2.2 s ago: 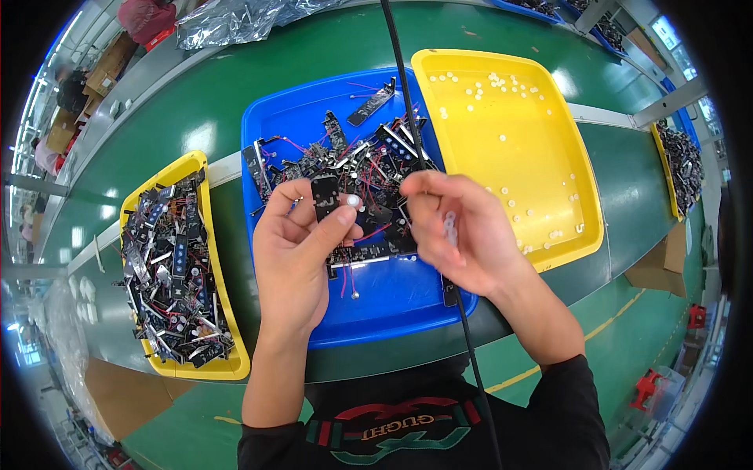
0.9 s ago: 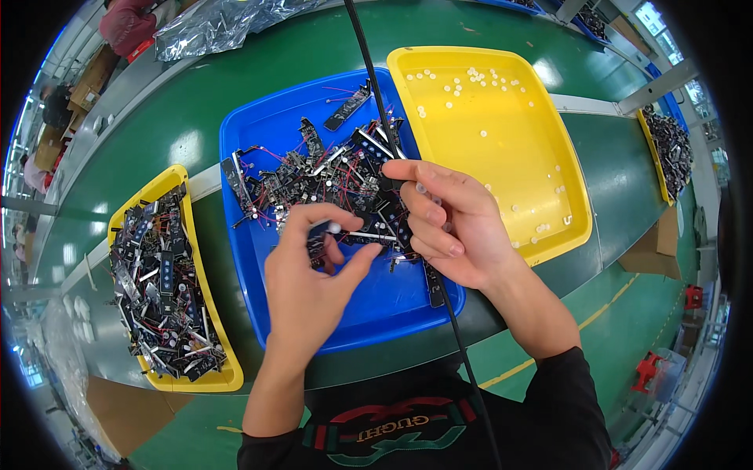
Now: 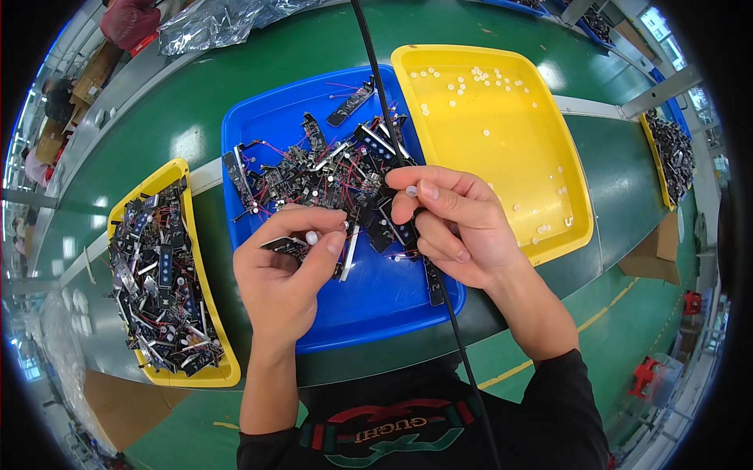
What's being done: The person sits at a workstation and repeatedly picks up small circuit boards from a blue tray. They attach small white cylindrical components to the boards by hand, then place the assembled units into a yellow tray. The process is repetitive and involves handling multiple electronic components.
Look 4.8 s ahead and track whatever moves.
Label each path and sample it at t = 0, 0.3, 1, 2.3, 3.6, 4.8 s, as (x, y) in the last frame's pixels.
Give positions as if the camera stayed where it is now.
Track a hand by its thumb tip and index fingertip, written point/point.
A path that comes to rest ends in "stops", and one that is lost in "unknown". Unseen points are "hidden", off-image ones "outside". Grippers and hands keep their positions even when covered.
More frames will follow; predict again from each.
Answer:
black circuit board with wires: (300, 248) (310, 259) (316, 270) (309, 270) (64, 328) hidden
small white cap: (411, 190) (406, 203) (376, 236) (364, 256) (78, 276) hidden
left hand: (339, 238)/(336, 218) (350, 252)/(345, 229) (371, 252)/(359, 235) (358, 265)/(356, 248) (75, 291)/(78, 276) (177, 274)/(164, 243)
right hand: (429, 185)/(395, 177) (422, 192)/(394, 191) (390, 227)/(374, 231) (399, 266)/(365, 243) (449, 187)/(432, 232) (422, 200)/(384, 211)

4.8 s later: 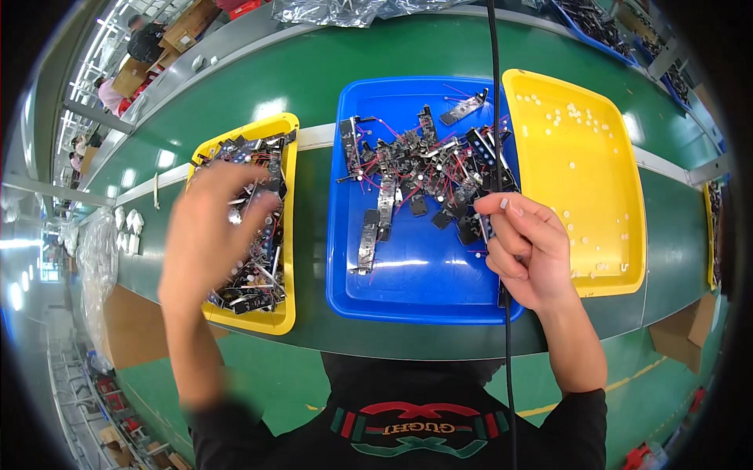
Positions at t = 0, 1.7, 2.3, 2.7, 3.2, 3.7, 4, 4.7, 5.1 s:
black circuit board with wires: (368, 241) (408, 293) (362, 286) (158, 273) hidden hidden hidden hidden hidden
black circuit board with wires: hidden hidden hidden hidden hidden hidden (384, 191) (373, 158) (398, 227)
small white cap: (504, 204) (437, 273) (411, 278) hidden hidden hidden hidden hidden hidden
left hand: (268, 213)/(263, 181) (436, 279)/(431, 273) (388, 279)/(393, 266) (141, 270)/(137, 259) (163, 276)/(165, 271) (386, 202)/(373, 182) (371, 183)/(365, 177) (296, 130)/(321, 127) (389, 169)/(399, 172)
right hand: (514, 204)/(481, 205) (455, 286)/(442, 258) (506, 251)/(476, 236) (520, 196)/(494, 217) (514, 192)/(503, 217) (506, 213)/(480, 213) (491, 222)/(468, 228) (490, 228)/(466, 224) (502, 217)/(486, 212)

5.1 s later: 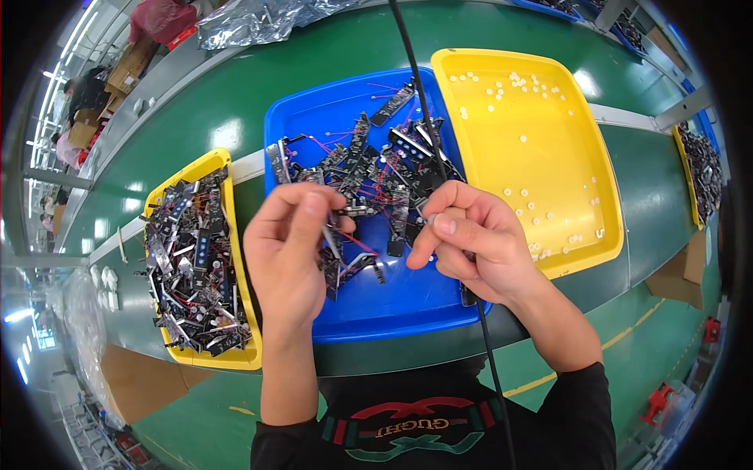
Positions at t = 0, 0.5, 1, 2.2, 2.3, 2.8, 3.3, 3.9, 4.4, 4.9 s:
black circuit board with wires: (333, 253) (354, 251) (355, 255) (362, 260) (362, 260) (362, 273) hidden hidden (368, 255) (339, 229)
small white cap: (432, 220) (422, 228) (401, 241) (398, 243) (399, 247) (402, 252) (400, 239) (363, 253) (397, 258) (287, 266)
left hand: (310, 195)/(324, 194) (387, 241)/(387, 222) (388, 248)/(387, 218) (396, 253)/(389, 234) (396, 254)/(391, 234) (396, 266)/(404, 254) (373, 248)/(375, 233) (358, 253)/(359, 233) (384, 260)/(375, 228) (356, 251)/(343, 221)
right hand: (443, 220)/(425, 218) (435, 229)/(416, 216) (411, 246)/(395, 229) (414, 247)/(407, 241) (413, 251)/(407, 243) (412, 248)/(408, 237) (451, 205)/(441, 190) (430, 243)/(418, 218) (402, 262)/(396, 242) (479, 183)/(451, 161)

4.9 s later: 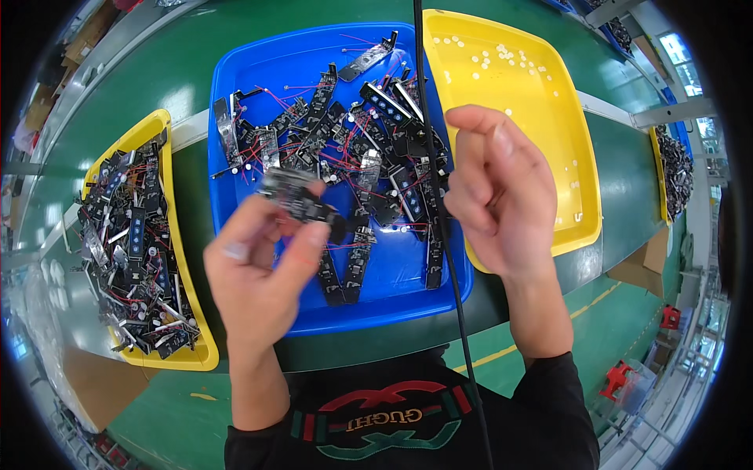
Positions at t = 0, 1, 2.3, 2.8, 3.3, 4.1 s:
black circuit board with wires: (328, 277) (328, 277) (328, 277) (329, 278) (338, 294) (348, 281)
small white cap: (235, 250) (342, 252) hidden hidden hidden hidden
small white cap: hidden (445, 173) (427, 197) (423, 209) hidden hidden
left hand: (321, 228)/(305, 191) (317, 234)/(284, 209) (309, 260)/(302, 223) (317, 262)/(313, 246) (335, 275)/(322, 224) (342, 274)/(330, 220)
right hand: (485, 153)/(450, 123) (460, 167)/(423, 125) (446, 197)/(407, 173) (441, 204)/(412, 194) (401, 235)/(387, 223) (380, 246)/(366, 233)

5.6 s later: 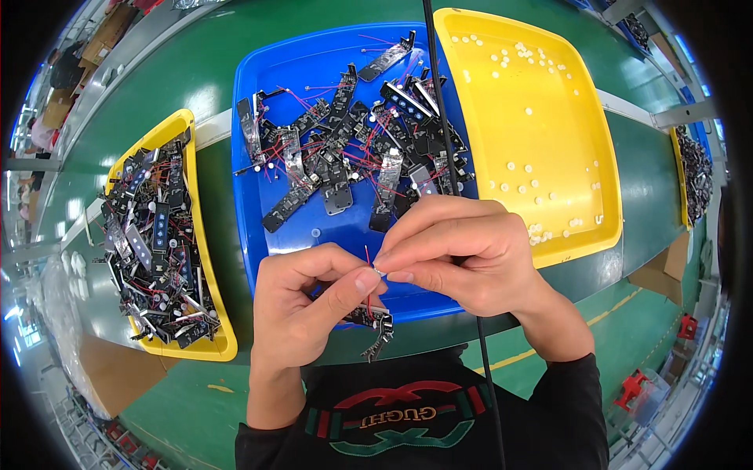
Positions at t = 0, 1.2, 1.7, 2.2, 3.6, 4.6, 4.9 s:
black circuit board with wires: (356, 314) (198, 249) (231, 226) (249, 221) (278, 236) (329, 221) (335, 225)
small white cap: (379, 271) hidden (162, 224) (198, 186) (238, 207) (287, 261) (317, 278)
small white cap: (315, 233) hidden hidden (353, 219) (332, 234) hidden hidden
left hand: (370, 274)/(376, 280) (153, 246)/(173, 229) (213, 240)/(199, 205) (238, 236)/(233, 189) (302, 229)/(288, 187) (322, 247)/(314, 197) (325, 251)/(316, 200)
right hand: (403, 275)/(389, 265) (478, 199)/(466, 179) (346, 252)/(334, 233) (360, 236)/(333, 211) (340, 243)/(338, 229) (349, 226)/(344, 190) (349, 224)/(340, 194)

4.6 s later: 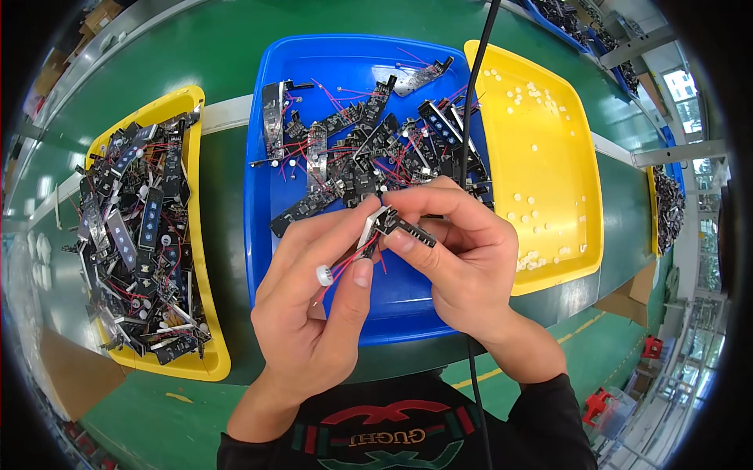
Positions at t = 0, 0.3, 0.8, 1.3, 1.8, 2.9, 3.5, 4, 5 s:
black circuit board with wires: (372, 235) (378, 239) (345, 262) (130, 251) (79, 265) hidden hidden hidden hidden
black circuit board with wires: (301, 211) (301, 211) (301, 211) (301, 211) (301, 211) (323, 185) (344, 222) (351, 225) (245, 270)
small white cap: (325, 275) (360, 296) (256, 241) (76, 313) (43, 256) hidden hidden hidden hidden
small white cap: hidden hidden hidden hidden hidden hidden (427, 218) (411, 263) (318, 304)
left hand: (363, 262)/(366, 208) (366, 266)/(369, 211) (328, 259)/(317, 179) (118, 286)/(107, 244) (67, 241)/(62, 219) (323, 223)/(310, 160) (376, 243)/(339, 169) (396, 266)/(344, 177) (303, 299)/(230, 182)
right hand: (389, 242)/(390, 204) (391, 240)/(387, 207) (402, 244)/(410, 213) (429, 273)/(391, 233) (406, 257)/(391, 227) (466, 189)/(447, 178) (436, 225)/(425, 203) (424, 265)/(410, 248) (486, 247)/(497, 215)

